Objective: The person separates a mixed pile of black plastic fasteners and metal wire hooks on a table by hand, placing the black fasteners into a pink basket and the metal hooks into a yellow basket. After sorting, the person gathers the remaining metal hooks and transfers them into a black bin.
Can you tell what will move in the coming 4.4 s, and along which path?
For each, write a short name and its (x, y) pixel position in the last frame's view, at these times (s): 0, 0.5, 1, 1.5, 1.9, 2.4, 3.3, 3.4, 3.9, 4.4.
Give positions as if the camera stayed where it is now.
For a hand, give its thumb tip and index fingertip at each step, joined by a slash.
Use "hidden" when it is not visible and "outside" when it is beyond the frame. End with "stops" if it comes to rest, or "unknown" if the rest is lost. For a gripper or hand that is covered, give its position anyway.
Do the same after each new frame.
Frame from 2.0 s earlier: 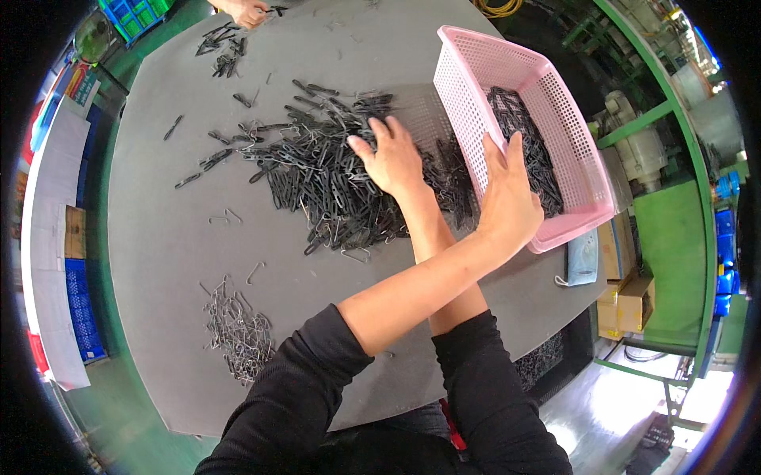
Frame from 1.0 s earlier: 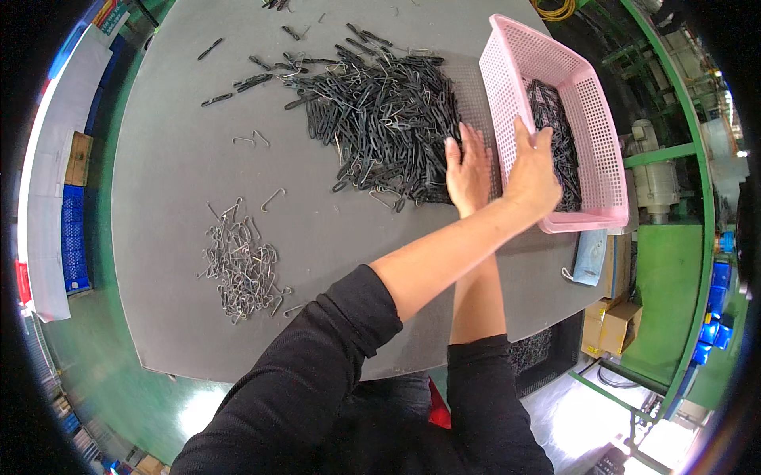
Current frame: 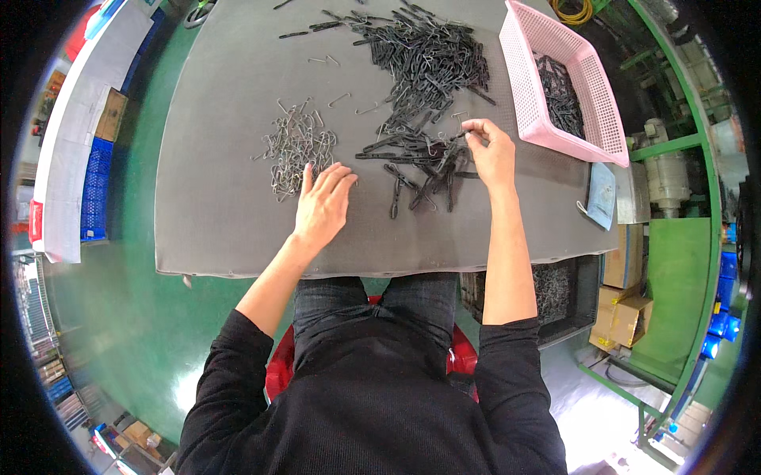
bunch of black plastic fasteners: hidden hidden (382, 149) (373, 162) (374, 177) (467, 217) (422, 160) (445, 168) (391, 136) (395, 156)
bunch of black plastic fasteners: hidden hidden (464, 154) (468, 160) (482, 161) (498, 162) (500, 152) (488, 155) (509, 170) (505, 149)
left hand: (346, 193)/(354, 178) (382, 145)/(379, 135) (392, 160)/(379, 150) (370, 171)/(361, 164) (380, 164)/(385, 166) (463, 225)/(461, 209) (439, 172)/(429, 166) (452, 184)/(442, 169) (397, 154)/(385, 149) (416, 140)/(415, 148)
right hand: (470, 135)/(468, 126) (437, 143)/(439, 135) (461, 140)/(462, 147) (469, 133)/(456, 132) (489, 135)/(475, 131) (514, 136)/(499, 133) (492, 159)/(500, 154) (482, 162)/(488, 153) (507, 161)/(504, 154) (497, 157)/(498, 155)

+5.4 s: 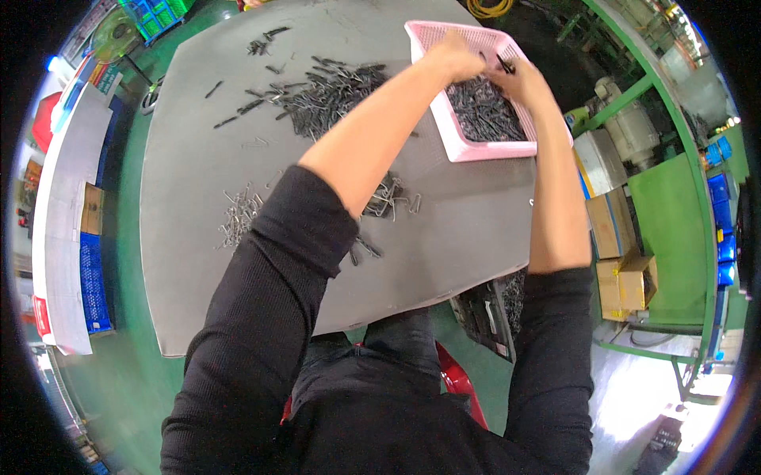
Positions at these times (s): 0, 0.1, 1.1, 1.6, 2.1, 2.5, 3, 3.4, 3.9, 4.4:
bunch of black plastic fasteners: hidden hidden (353, 227) (397, 226) (404, 212) (416, 203) (396, 172) (377, 177) (394, 163) (380, 164)
bunch of black plastic fasteners: hidden hidden hidden (312, 228) hidden hidden hidden (286, 212) (314, 203) (313, 190)
left hand: (488, 69)/(468, 52) (485, 44)/(459, 4) (330, 249)/(334, 241) (316, 195)/(321, 194) (326, 193)/(320, 192) (348, 182)/(339, 170) (337, 184)/(340, 169) (305, 177)/(313, 180) (320, 159)/(324, 173) (341, 179)/(329, 176)
right hand: (487, 74)/(498, 67) (500, 67)/(518, 41) (356, 234)/(368, 224) (391, 214)/(393, 217) (393, 214)/(396, 224) (405, 202)/(400, 204) (387, 184)/(399, 173) (368, 182)/(383, 178) (387, 159)/(384, 157) (365, 161)/(371, 168)

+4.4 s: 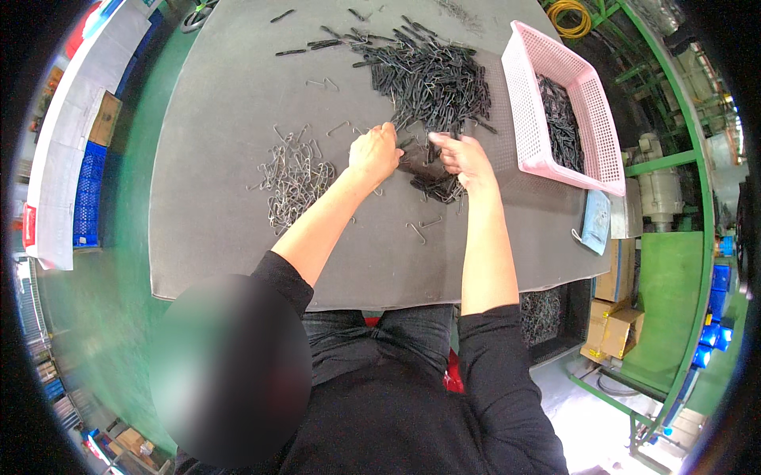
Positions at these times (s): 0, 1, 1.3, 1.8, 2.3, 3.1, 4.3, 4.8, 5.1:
bunch of black plastic fasteners: (449, 145) (405, 130) (438, 151) (418, 142) (414, 149) (579, 120) hidden hidden hidden
bunch of black plastic fasteners: (369, 152) (372, 127) (339, 155) (357, 165) (337, 174) (544, 102) hidden hidden hidden
bunch of black plastic fasteners: hidden hidden hidden hidden hidden hidden (396, 183) (389, 177) (383, 173)
bunch of black plastic fasteners: hidden hidden hidden hidden hidden hidden hidden (479, 137) (425, 136)
left hand: (402, 148)/(389, 141) (374, 132)/(360, 127) (365, 121)/(365, 134) (370, 175)/(360, 164) (354, 187)/(343, 184) (544, 121)/(536, 105) (405, 186)/(395, 183) (448, 168)/(431, 159) (411, 176)/(398, 168)
right hand: (434, 138)/(437, 146) (393, 139)/(404, 141) (431, 131)/(428, 134) (408, 148)/(406, 143) (415, 160)/(422, 153) (576, 125)/(584, 118) (456, 158)/(456, 161) (471, 135)/(465, 142) (415, 146)/(430, 141)

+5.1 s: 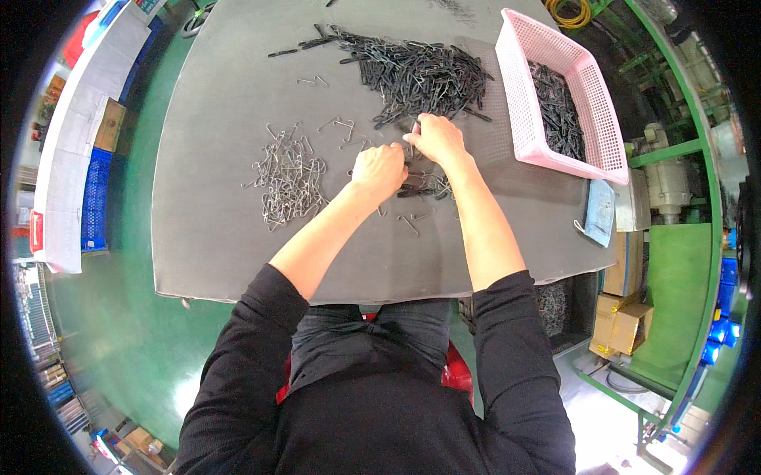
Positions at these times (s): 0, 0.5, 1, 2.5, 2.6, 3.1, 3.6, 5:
bunch of black plastic fasteners: (372, 167) (362, 160) (390, 124) (405, 110) (421, 101) (412, 117) (362, 137) (309, 183)
bunch of black plastic fasteners: (416, 128) (464, 145) (442, 143) (560, 95) (573, 75) hidden hidden hidden
left hand: (403, 169)/(390, 162) (373, 141)/(378, 144) (388, 130)/(376, 123) (427, 113)/(415, 119) (447, 105)/(437, 112) (447, 96)/(435, 106) (377, 114)/(381, 116) (317, 183)/(311, 191)
right hand: (406, 139)/(421, 133) (460, 113)/(455, 117) (441, 148)/(448, 143) (544, 98)/(552, 96) (562, 81)/(571, 81) (431, 143)/(434, 145) (430, 129)/(443, 125) (401, 157)/(401, 156)

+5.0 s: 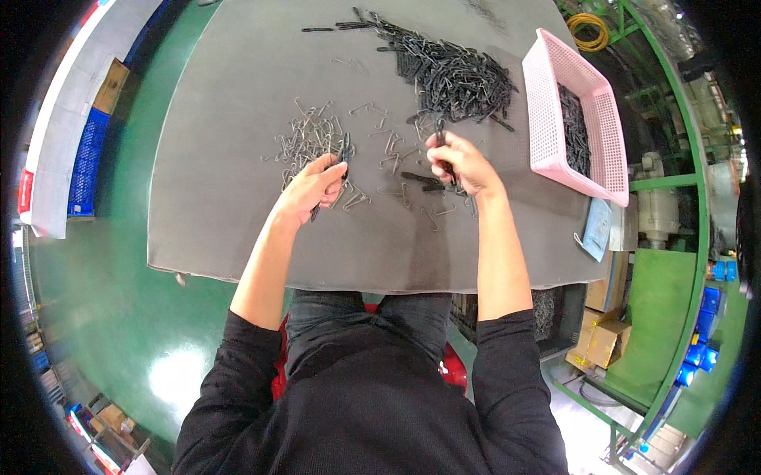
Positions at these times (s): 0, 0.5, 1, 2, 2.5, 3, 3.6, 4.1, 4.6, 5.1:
pile of black fasteners and hooks: (452, 78) (452, 78) (452, 78) (452, 78) (452, 78) (452, 78) (452, 78) (451, 76) (448, 76) (437, 90)
bunch of black plastic fasteners: (338, 164) (337, 175) (439, 149) hidden hidden hidden hidden hidden hidden hidden
bunch of black plastic fasteners: (444, 152) (463, 175) (522, 154) hidden hidden hidden hidden hidden hidden hidden
left hand: (346, 164)/(338, 172) (348, 177)/(340, 185) (459, 137)/(447, 147) (371, 173)/(379, 162) (395, 162)/(398, 152) (486, 175)/(487, 156) (320, 148)/(323, 120) (429, 87)/(412, 65) (427, 134)/(427, 114) (388, 177)/(387, 161)
right hand: (432, 152)/(430, 151) (452, 165)/(452, 167) (507, 165)/(514, 162) (457, 159)/(465, 157) (445, 178)/(449, 170) (532, 152)/(532, 150) (574, 143)/(581, 135) (470, 99)/(494, 94) (438, 128)/(457, 112) (476, 185)/(476, 170)

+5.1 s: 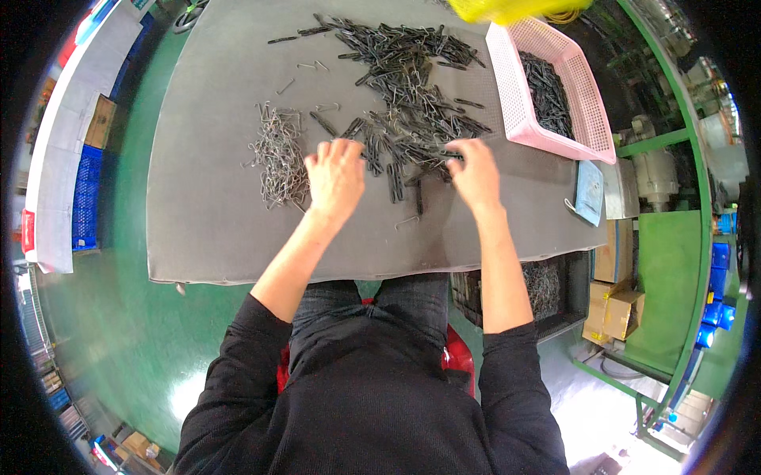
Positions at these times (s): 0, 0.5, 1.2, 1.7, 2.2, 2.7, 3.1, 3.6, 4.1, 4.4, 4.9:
bunch of black plastic fasteners: hidden hidden hidden (308, 106) (300, 115) (350, 138) (316, 103) (550, 38) hidden hidden hidden
bunch of black plastic fasteners: hidden hidden hidden hidden (394, 118) (370, 133) (413, 114) (571, 64) hidden hidden hidden
left hand: (363, 165)/(361, 149) (363, 175)/(365, 158) (355, 135)/(342, 128) (324, 115)/(319, 111) (308, 109)/(312, 111) (348, 142)/(339, 138) (317, 89)/(301, 104) (553, 36)/(549, 42) (415, 97)/(417, 89) (411, 125)/(416, 116) (408, 133)/(417, 120)
right hand: (453, 162)/(451, 147) (461, 138)/(460, 138) (383, 132)/(393, 125) (410, 132)/(415, 134) (382, 125)/(387, 115) (371, 143)/(371, 130) (397, 120)/(401, 123) (564, 61)/(563, 67) (459, 145)/(462, 138) (447, 140)/(448, 131) (461, 136)/(470, 121)

